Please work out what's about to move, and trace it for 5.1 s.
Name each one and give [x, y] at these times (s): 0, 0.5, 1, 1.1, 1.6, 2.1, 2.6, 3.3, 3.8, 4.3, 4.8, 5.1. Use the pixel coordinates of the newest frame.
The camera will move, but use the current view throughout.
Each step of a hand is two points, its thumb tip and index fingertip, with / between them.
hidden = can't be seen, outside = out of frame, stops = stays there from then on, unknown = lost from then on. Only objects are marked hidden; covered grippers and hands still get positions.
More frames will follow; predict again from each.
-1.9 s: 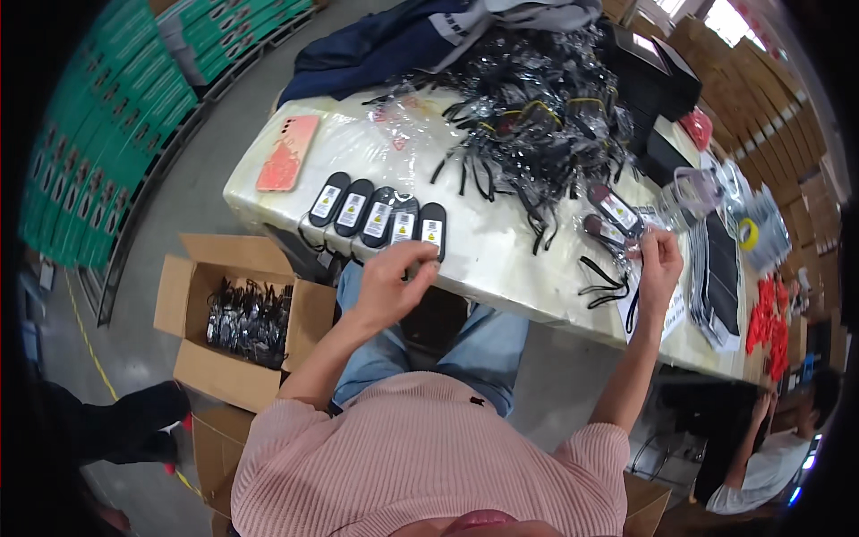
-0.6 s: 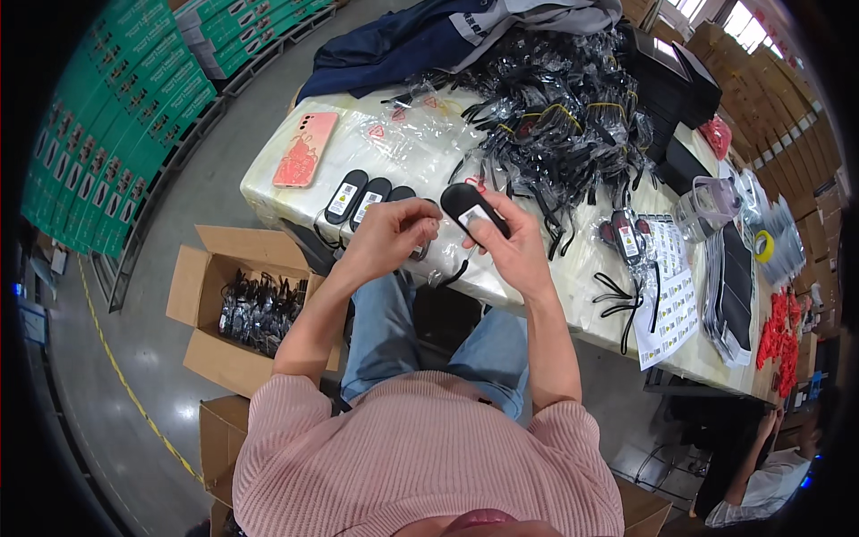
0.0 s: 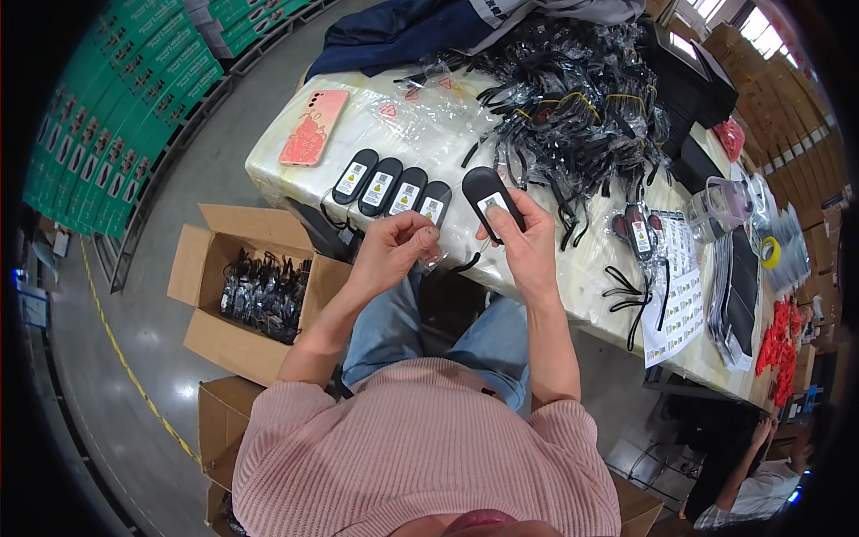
black oval device with label and strap: [493, 204] [511, 221] [509, 219] [504, 221] [474, 246] [465, 243] [457, 228] [442, 244] [641, 225] [612, 232] [604, 239] [604, 239]
black oval device with label and strap: [432, 207] [432, 207] [432, 207] [432, 207] [432, 207] [432, 207] [432, 207] [432, 207] [432, 207] [432, 207] [433, 203] [478, 195]
small clear plastic bag with red logo: [463, 222] [457, 211] [457, 221] [456, 218] [433, 172] [424, 174] [441, 190] [440, 246] [643, 228] [614, 234] [608, 246] [608, 246]
left hand: [433, 236]/[437, 228] [414, 228]/[414, 219] [419, 256]/[421, 236] [419, 247]/[422, 224] [414, 211]/[418, 201] [436, 233]/[444, 208] [437, 242]/[443, 230] [477, 290]/[476, 287] [464, 281]/[469, 263] [393, 119]/[373, 93] [387, 125]/[373, 92] [382, 111]/[370, 84]
right hand: [492, 206]/[485, 197] [513, 217]/[502, 200] [508, 220]/[499, 206] [504, 221]/[495, 210] [475, 248]/[480, 226] [461, 250]/[471, 239] [454, 252]/[453, 228] [479, 267]/[481, 265] [659, 249]/[659, 240] [642, 256]/[651, 238] [425, 223]/[440, 186] [480, 214]/[493, 186]

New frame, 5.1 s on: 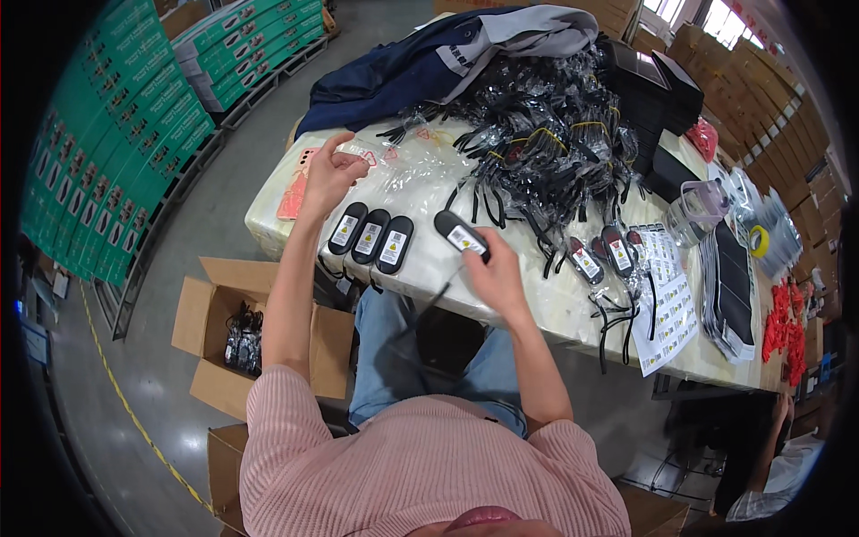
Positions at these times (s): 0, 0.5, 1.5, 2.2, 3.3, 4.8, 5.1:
black oval device with label and strap: [462, 236] [467, 241] [488, 232] [472, 259] [456, 253] [632, 262] hidden
black oval device with label and strap: [395, 244] [395, 244] [395, 244] [395, 244] [395, 244] [401, 232] [466, 240]
small clear plastic bag with red logo: [389, 165] [426, 212] [461, 239] [419, 197] [452, 253] [633, 266] hidden
left hand: [368, 165]/[354, 140] [413, 207]/[411, 173] [441, 263]/[441, 252] [431, 238]/[438, 225] [470, 306]/[471, 298] [372, 203]/[359, 178] [390, 157]/[371, 141]
right hand: [466, 254]/[476, 226] [478, 251]/[469, 229] [498, 241]/[489, 231] [476, 268]/[473, 257] [475, 287]/[487, 251] [401, 244]/[411, 210] [467, 246]/[482, 214]

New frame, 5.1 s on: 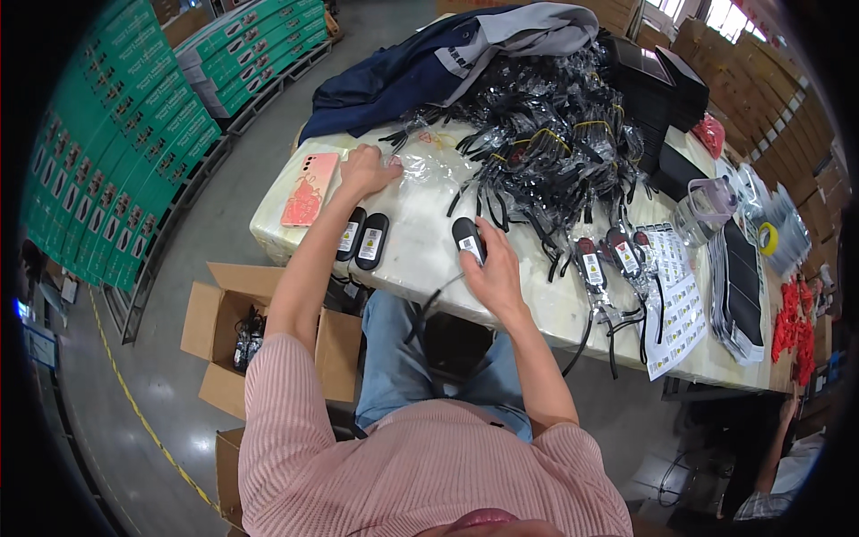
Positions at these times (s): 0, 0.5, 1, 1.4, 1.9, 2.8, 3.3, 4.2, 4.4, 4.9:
black oval device with label and strap: [468, 244] [489, 250] [472, 264] [476, 265] [469, 282] [469, 288] [467, 296] [456, 281] [452, 280] [439, 273]
small clear plastic bag with red logo: [419, 166] [420, 195] [419, 208] [413, 224] [400, 228] [407, 239] [406, 231] [419, 249] [419, 251] [435, 267]
left hand: [393, 163]/[373, 147] [383, 168]/[375, 165] [386, 179]/[378, 170] [410, 206]/[412, 197] [418, 236]/[423, 245] [425, 247]/[430, 258] [424, 248]/[430, 252] [439, 280]/[442, 275] [437, 279]/[440, 275] [455, 301]/[459, 291]
right hand: [470, 251]/[485, 218] [482, 254]/[481, 230] [470, 271]/[476, 227] [472, 274]/[479, 229] [465, 290]/[478, 243] [469, 300]/[490, 247] [467, 308]/[490, 249] [461, 303]/[464, 272] [467, 302]/[464, 277] [457, 298]/[477, 299]

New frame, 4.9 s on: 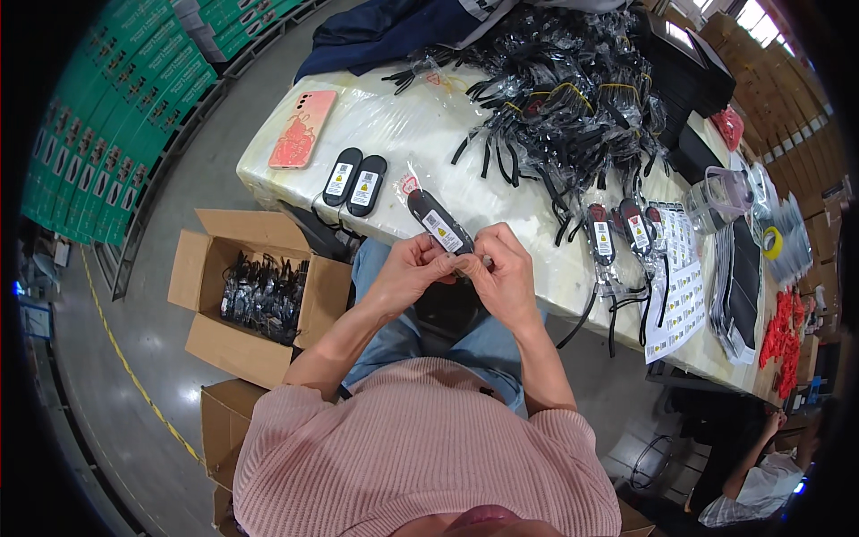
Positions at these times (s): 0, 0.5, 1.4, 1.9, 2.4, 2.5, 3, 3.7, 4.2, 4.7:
black oval device with label and strap: [440, 226] [622, 213] stops
black oval device with label and strap: [366, 185] [366, 185] [366, 185] [392, 178] [522, 214] [529, 215] [503, 213] [467, 226] [476, 227] [465, 250]
black oval device with label and strap: [342, 177] [342, 177] [348, 173] [368, 180] [376, 155] stops
small clear plastic bag with red logo: [436, 219] [623, 213] stops
small clear plastic bag with red logo: [432, 78] [432, 78] [432, 78] [432, 78] [432, 78] [432, 78] [416, 97] [423, 140] [416, 154] [398, 151]
left hand: [455, 258]/[459, 247] [420, 253]/[425, 243] [375, 215]/[352, 176] [379, 230]/[366, 185] [428, 116]/[396, 84] [439, 98]/[414, 86] [413, 99]/[412, 101] [426, 154]/[425, 160] [430, 182]/[432, 179] [412, 172]/[416, 174]
right hand: [458, 255]/[479, 258] [626, 182]/[641, 196] [464, 240]/[470, 224] [389, 187]/[406, 165] [522, 205]/[515, 200] [524, 209]/[518, 203] [494, 221]/[490, 212] [461, 240]/[478, 199] [466, 240]/[472, 216] [460, 262]/[467, 232]

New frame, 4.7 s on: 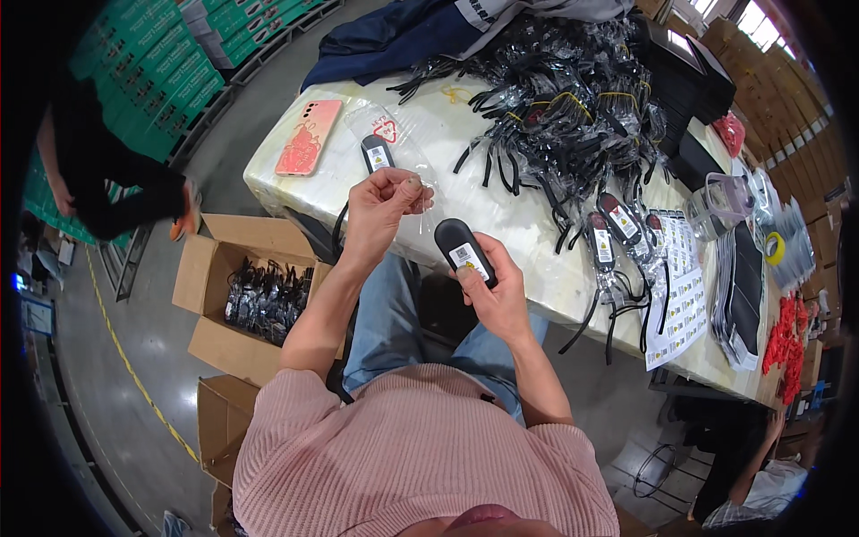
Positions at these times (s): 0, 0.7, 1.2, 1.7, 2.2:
black oval device with label and strap: [464, 255] [471, 248] [471, 249] [448, 235] [434, 233]
small clear plastic bag with red logo: [400, 158] [429, 187] [433, 204] [428, 210] [434, 226]
left hand: [414, 179]/[417, 181] [443, 216]/[444, 209] [455, 243]/[458, 222] [437, 239]/[437, 233] [444, 264]/[447, 258]
right hand: [460, 268]/[467, 239] [466, 258]/[483, 235] [473, 265]/[488, 233] [459, 267]/[473, 234] [456, 266]/[471, 241]

